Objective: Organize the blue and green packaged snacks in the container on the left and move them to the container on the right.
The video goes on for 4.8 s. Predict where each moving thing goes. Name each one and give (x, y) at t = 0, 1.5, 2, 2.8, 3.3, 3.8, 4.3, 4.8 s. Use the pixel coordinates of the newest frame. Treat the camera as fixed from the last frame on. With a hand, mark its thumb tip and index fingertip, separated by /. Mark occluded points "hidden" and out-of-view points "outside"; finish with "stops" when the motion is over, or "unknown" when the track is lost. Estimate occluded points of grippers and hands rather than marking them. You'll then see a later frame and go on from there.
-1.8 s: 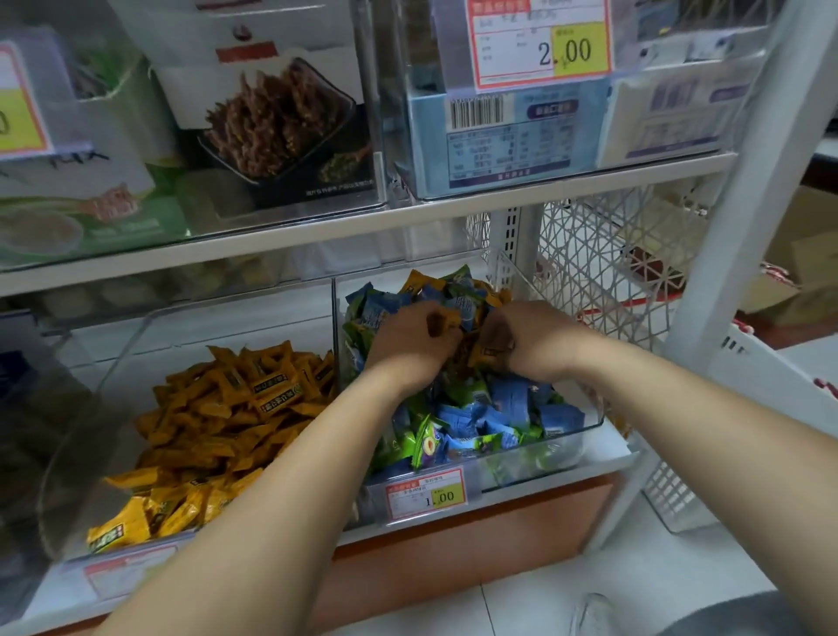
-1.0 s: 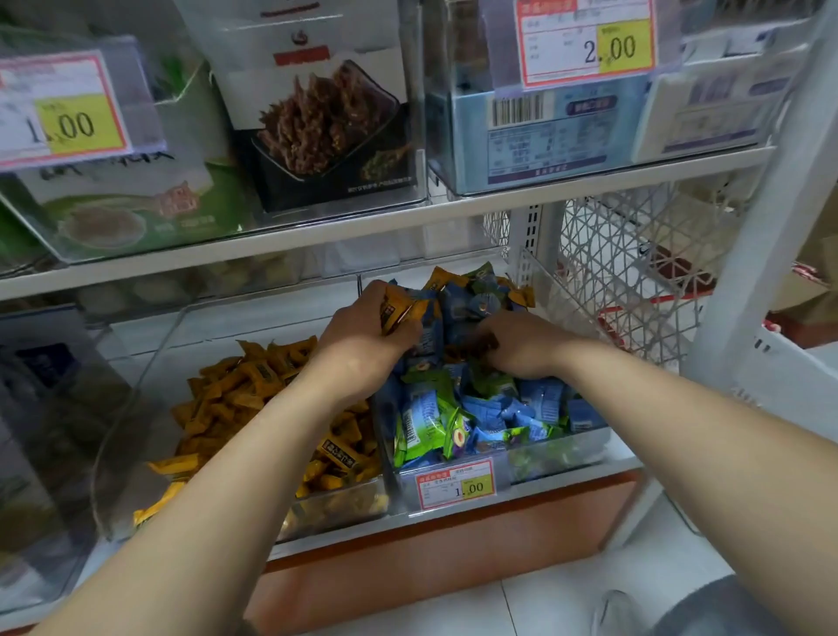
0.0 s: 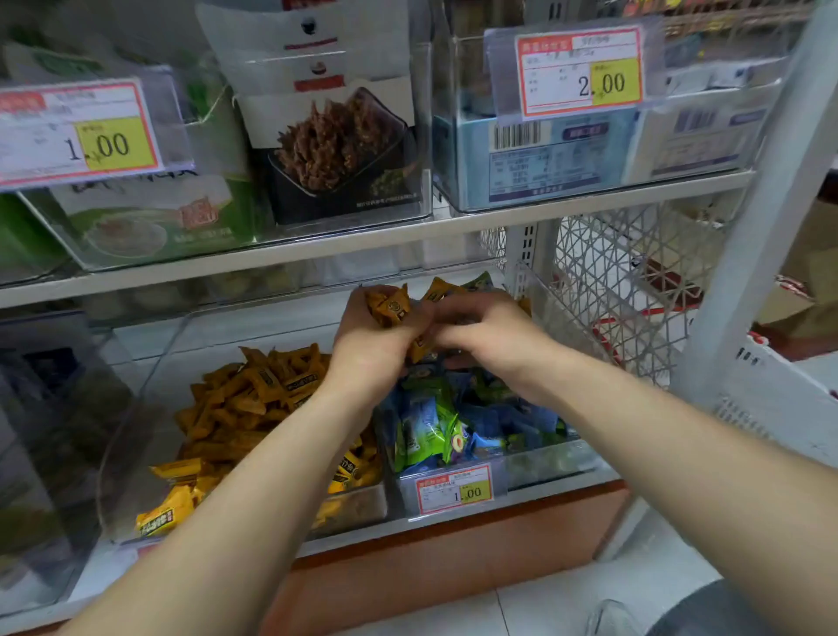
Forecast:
bunch of yellow snack packets: (389, 306) (326, 321) (259, 329) hidden hidden hidden hidden hidden
yellow snack packet: (423, 344) (366, 356) hidden hidden hidden hidden hidden hidden
yellow snack packet: (444, 288) (428, 287) (298, 398) hidden hidden hidden hidden hidden
yellow snack packet: hidden hidden hidden hidden (444, 355) (440, 347) (443, 312) (330, 331)
left hand: (430, 299)/(400, 294) (362, 309)/(348, 316) (296, 327)/(263, 317) (463, 362)/(452, 312) (446, 380)/(423, 357) (437, 389)/(428, 360) (452, 325)/(423, 279) (339, 336)/(334, 313)
right hand: (421, 334)/(414, 324) (449, 292)/(450, 277) (314, 324)/(308, 313) (488, 336)/(485, 325) (486, 340)/(473, 330) (425, 365)/(428, 351) (445, 304)/(443, 293) (424, 352)/(419, 355)

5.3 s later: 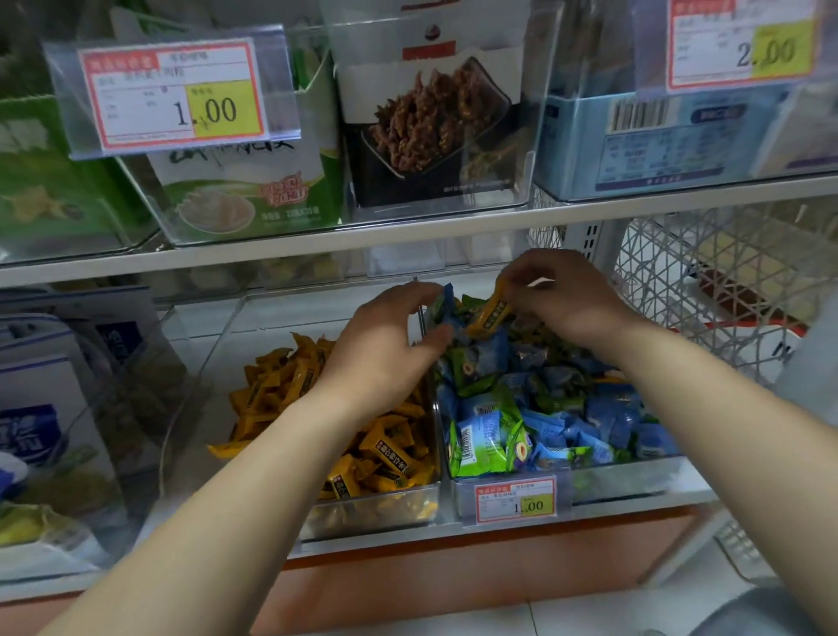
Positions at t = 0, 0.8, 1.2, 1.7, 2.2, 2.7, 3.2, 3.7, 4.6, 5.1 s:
yellow snack packet: (491, 312) (421, 298) (404, 299) (395, 323) (400, 293) (434, 292) (406, 315) (396, 318) (377, 322) (383, 301)
yellow snack packet: hidden hidden (461, 363) (453, 365) (453, 336) hidden hidden hidden hidden hidden
bunch of yellow snack packets: hidden hidden hidden hidden hidden hidden hidden hidden (459, 367) (438, 306)
left hand: (449, 322)/(441, 283) (427, 301)/(426, 290) (410, 302)/(408, 296) (396, 328)/(397, 317) (405, 299)/(409, 290) (455, 295)/(449, 293) (428, 314)/(425, 315) (416, 320)/(413, 321) (399, 322)/(396, 324) (412, 286)/(409, 296)
right hand: (501, 286)/(497, 283) (442, 381)/(435, 342) (516, 304)/(512, 292) (461, 359)/(468, 350) (467, 317)/(465, 315) (543, 271)/(535, 272) (531, 356)/(518, 326) (453, 367)/(460, 361) (452, 378)/(477, 380) (422, 306)/(418, 297)

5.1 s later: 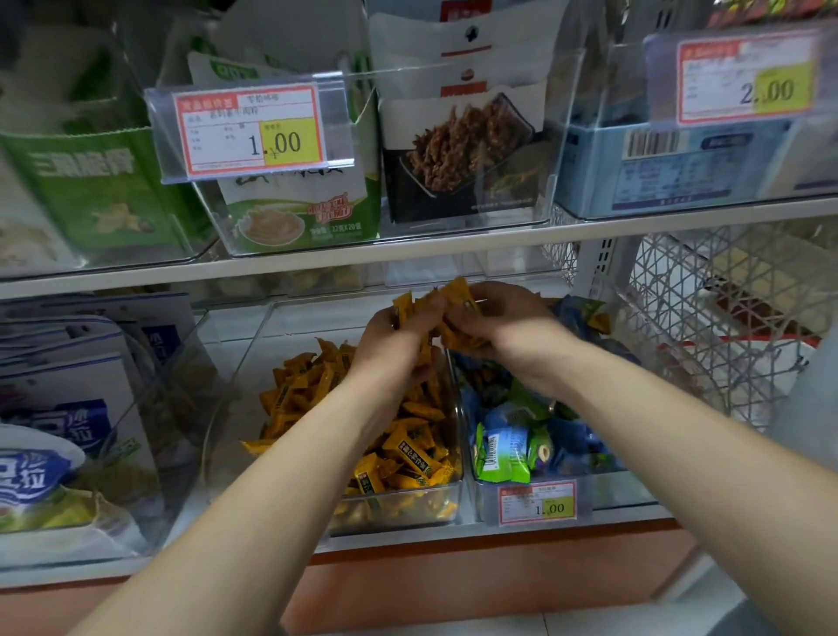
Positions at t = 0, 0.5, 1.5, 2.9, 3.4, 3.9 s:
yellow snack packet: (407, 309) (365, 334) hidden hidden hidden hidden
left hand: (436, 295)/(431, 305) (396, 356)/(380, 328) (454, 318)/(454, 312) (429, 348)/(419, 327) (465, 371)/(447, 346) (463, 370)/(448, 347)
right hand: (445, 314)/(440, 306) (434, 327)/(427, 307) (511, 287)/(505, 283) (503, 310)/(499, 308) (480, 371)/(476, 348) (479, 343)/(476, 324)

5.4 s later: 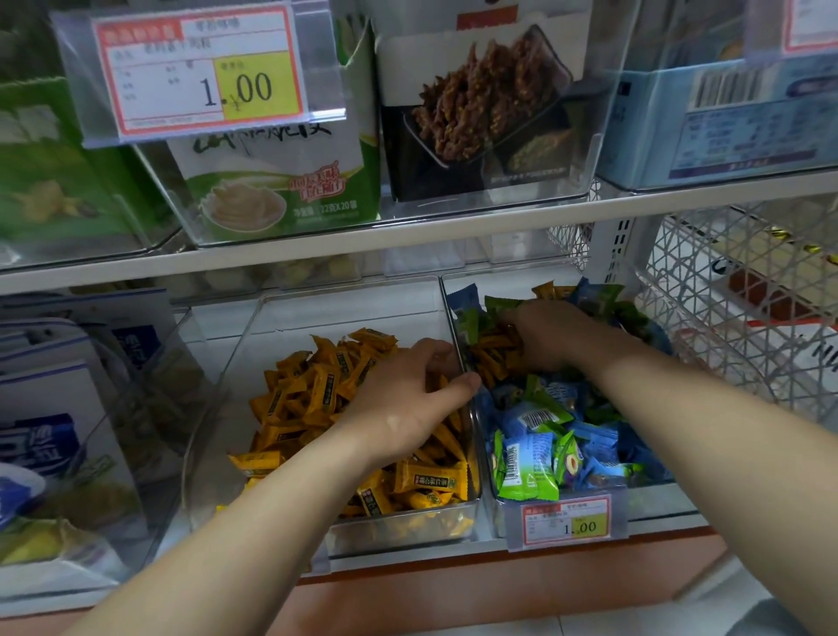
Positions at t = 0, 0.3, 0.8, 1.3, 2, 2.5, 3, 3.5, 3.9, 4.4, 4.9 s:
bunch of yellow snack packets: (504, 344) (519, 326) (501, 305) (421, 331) hidden hidden hidden hidden hidden hidden hidden
bunch of yellow snack packets: hidden hidden hidden (495, 366) (497, 353) (479, 303) (403, 354) hidden hidden hidden hidden
bunch of yellow snack packets: hidden hidden hidden hidden hidden hidden hidden (486, 365) (502, 355) (528, 337) (458, 316)
left hand: (474, 372)/(455, 343) (479, 370)/(460, 342) (524, 328)/(494, 255) (437, 341)/(425, 301) (485, 369)/(471, 347) (478, 308)/(475, 272) (422, 351)/(399, 307) (492, 379)/(476, 337) (487, 383)/(478, 339) (501, 354)/(473, 303) (484, 336)/(471, 289)
right hand: (500, 366)/(505, 337) (514, 342)/(505, 318) (508, 299)/(511, 289) (481, 305)/(476, 321) (491, 362)/(503, 360) (476, 301)/(481, 289) (508, 306)/(503, 314) (487, 374)/(501, 380) (490, 378)/(492, 382) (526, 327)/(524, 315) (505, 291)/(501, 305)

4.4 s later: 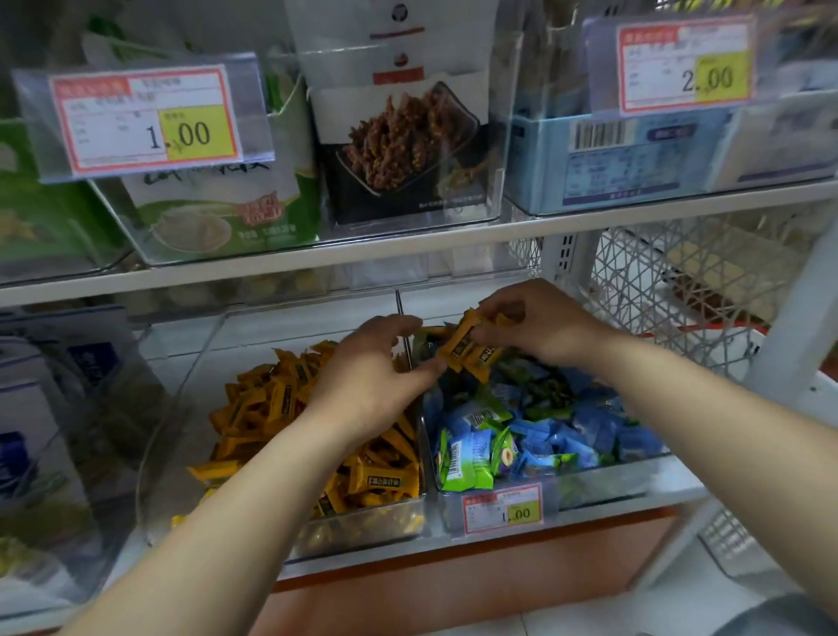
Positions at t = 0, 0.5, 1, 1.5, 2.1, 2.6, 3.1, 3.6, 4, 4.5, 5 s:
bunch of yellow snack packets: (473, 344) (404, 326) hidden hidden hidden hidden hidden hidden hidden hidden hidden
yellow snack packet: hidden hidden (429, 330) (435, 313) hidden hidden hidden hidden hidden hidden hidden
bunch of yellow snack packets: hidden hidden hidden hidden (501, 308) (509, 304) (518, 299) (526, 294) (608, 300) (611, 301) (615, 305)
left hand: (444, 360)/(421, 314) (428, 343)/(416, 300) (432, 374)/(413, 342) (430, 363)/(404, 315) (381, 356)/(369, 336) (529, 304)/(518, 282) (514, 304)/(514, 308) (524, 272)/(523, 270) (577, 285)/(579, 288) (514, 348)/(496, 344) (574, 364)/(553, 346)
right hand: (470, 334)/(469, 323) (446, 302)/(444, 315) (436, 330)/(428, 310) (441, 317)/(440, 305) (584, 313)/(576, 294) (610, 326)/(598, 311) (613, 321)/(601, 299) (600, 313)/(608, 260) (598, 318)/(603, 260) (599, 312)/(610, 289) (603, 311)/(613, 301)

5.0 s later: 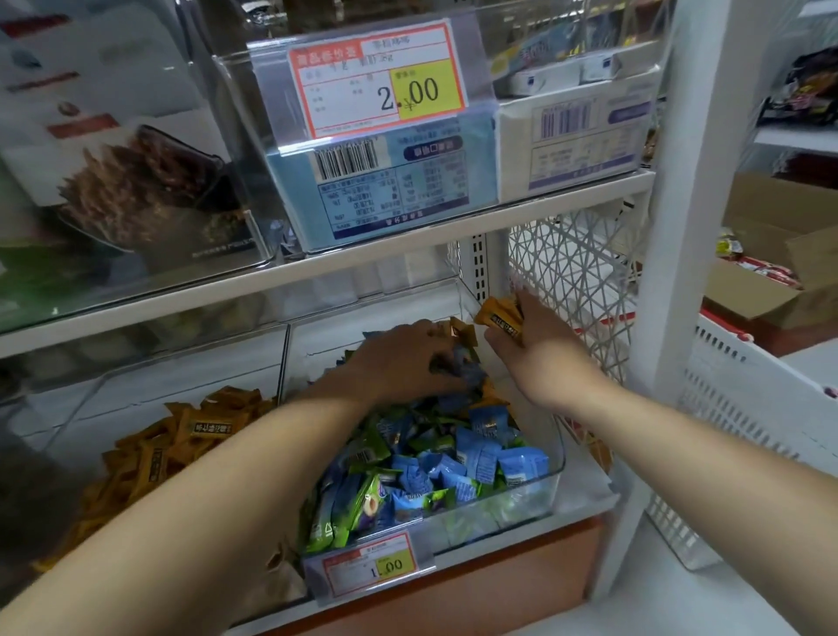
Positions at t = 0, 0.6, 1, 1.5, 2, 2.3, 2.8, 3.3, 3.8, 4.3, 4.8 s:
bunch of yellow snack packets: (499, 316) (499, 318) (500, 320) (497, 318) (360, 320) (223, 396) hidden hidden hidden hidden hidden
bunch of yellow snack packets: hidden (439, 335) (434, 348) (412, 317) (337, 348) (166, 368) hidden hidden hidden hidden hidden
left hand: (468, 383)/(454, 364) (454, 385)/(440, 307) (441, 390)/(437, 346) (438, 329)/(430, 309) (319, 290)/(350, 302) (220, 360)/(208, 348) (287, 362)/(280, 347) (505, 432)/(479, 411) (460, 364)/(463, 355) (526, 421)/(513, 412) (512, 415)/(508, 420)
right hand: (484, 325)/(498, 312) (485, 327)/(497, 313) (485, 327)/(497, 321) (483, 327)/(498, 314) (332, 333)/(353, 318) (165, 414)/(205, 353) (411, 328)/(415, 303) (510, 348)/(515, 368) stops

